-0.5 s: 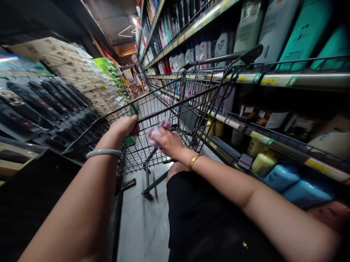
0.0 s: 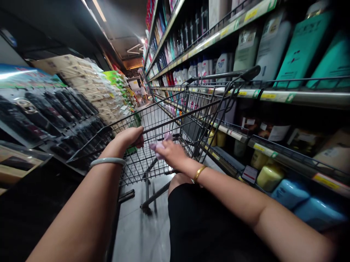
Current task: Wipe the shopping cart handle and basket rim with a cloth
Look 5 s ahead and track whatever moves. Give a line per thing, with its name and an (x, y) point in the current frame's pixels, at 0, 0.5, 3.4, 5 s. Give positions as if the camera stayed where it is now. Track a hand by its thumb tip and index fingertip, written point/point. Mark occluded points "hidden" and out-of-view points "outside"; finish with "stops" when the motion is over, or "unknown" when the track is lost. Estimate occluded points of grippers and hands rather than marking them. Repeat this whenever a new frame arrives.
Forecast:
black wire shopping cart: (159, 138) (159, 140) (156, 131) (164, 129)
light purple cloth: (161, 145) (164, 131) (165, 129) hidden
left hand: (144, 129)/(142, 142) (144, 130)/(143, 139) (159, 111)/(160, 120) (176, 112)/(177, 118)
right hand: (162, 153)/(155, 150) (169, 135)/(162, 125) (162, 133)/(165, 130) unknown

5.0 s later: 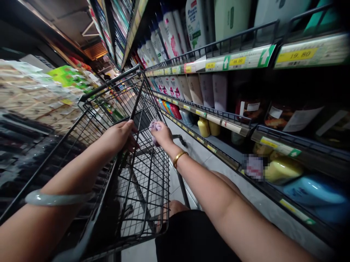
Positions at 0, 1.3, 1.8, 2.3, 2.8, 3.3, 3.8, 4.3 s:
light purple cloth: hidden (164, 141) (157, 133) (160, 138) (157, 136) (153, 131) (164, 141) (167, 145)
left hand: (133, 122)/(139, 131) (138, 117)/(144, 125) (140, 116)/(145, 124) stops

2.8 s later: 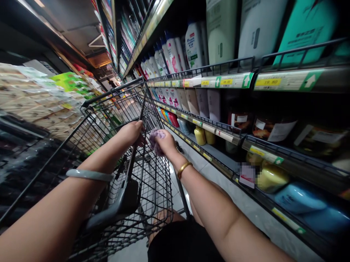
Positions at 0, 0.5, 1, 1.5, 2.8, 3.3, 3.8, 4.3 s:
light purple cloth: (156, 141) (153, 137) (163, 147) (165, 150) (154, 144) (155, 148) (151, 141) (151, 144)
right hand: (154, 137)/(155, 133) (150, 134)/(150, 129) (157, 140)/(158, 138) (158, 138)/(159, 139) (149, 138)/(150, 134) (151, 141)/(151, 137) (147, 135)/(148, 129) (145, 137)/(146, 132)

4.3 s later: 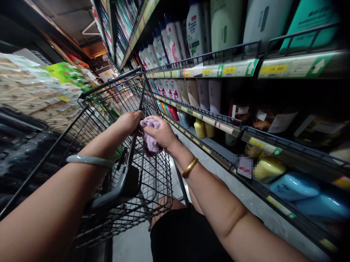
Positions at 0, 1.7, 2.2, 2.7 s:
light purple cloth: (150, 135) (158, 133) (156, 138) (158, 139)
right hand: (144, 128)/(145, 124) (154, 125)/(155, 122) (153, 130)/(155, 127) (155, 132)/(156, 129)

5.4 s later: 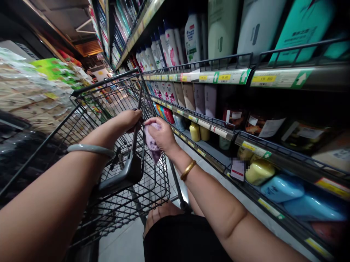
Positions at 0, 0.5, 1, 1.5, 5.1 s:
black wire shopping cart: (114, 151) (115, 147) (114, 147) (115, 148) (118, 141)
light purple cloth: (153, 141) (150, 137) (151, 134) (156, 143) (154, 141)
left hand: (142, 114)/(142, 123) (143, 115)/(143, 121) (143, 113)/(143, 122) (141, 112)/(144, 123) (146, 107)/(140, 117)
right hand: (148, 127)/(145, 125) (147, 127)/(142, 124) (151, 131)/(147, 128) (155, 135)/(154, 132) (149, 131)/(147, 128)

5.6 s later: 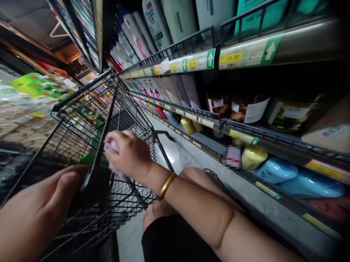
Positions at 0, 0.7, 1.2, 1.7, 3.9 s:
light purple cloth: (114, 155) (132, 152) (142, 148) (152, 151) hidden
right hand: (107, 148)/(107, 143) (127, 143)/(127, 139) (140, 138)/(138, 136) (147, 138)/(146, 138) unknown

